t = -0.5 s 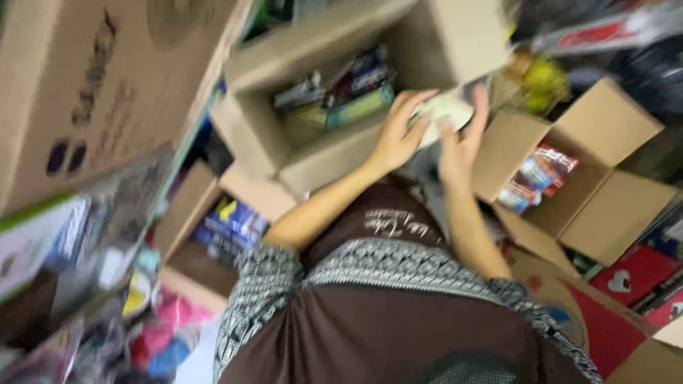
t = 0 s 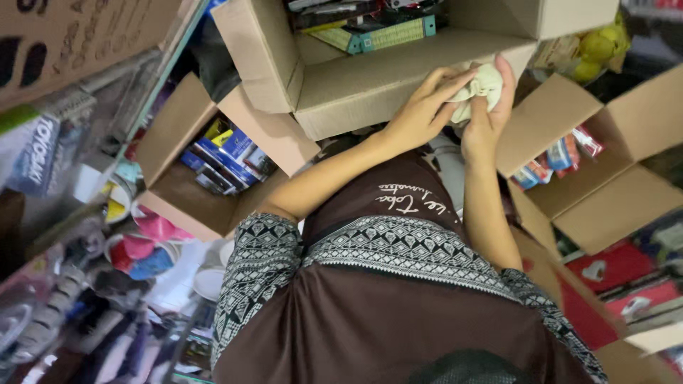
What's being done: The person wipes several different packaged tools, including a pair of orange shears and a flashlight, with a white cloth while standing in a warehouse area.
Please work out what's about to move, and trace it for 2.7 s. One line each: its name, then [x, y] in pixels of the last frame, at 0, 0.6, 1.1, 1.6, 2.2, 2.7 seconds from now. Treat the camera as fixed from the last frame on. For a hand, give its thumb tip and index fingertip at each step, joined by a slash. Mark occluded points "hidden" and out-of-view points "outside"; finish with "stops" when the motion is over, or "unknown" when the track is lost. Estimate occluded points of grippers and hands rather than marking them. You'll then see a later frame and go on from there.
crumpled white cloth: [479, 90] [471, 78] [469, 78] [473, 72] [473, 51] [475, 55]
left hand: [456, 106]/[473, 73] [425, 122]/[438, 96] [422, 123]/[435, 98] [437, 120]/[441, 81] [372, 64]/[377, 43] [367, 54]/[370, 33]
right hand: [477, 94]/[497, 61] [474, 83]/[480, 57] [474, 84]/[481, 58] [478, 76]/[485, 50] [479, 52]/[489, 22] [480, 59]/[493, 29]

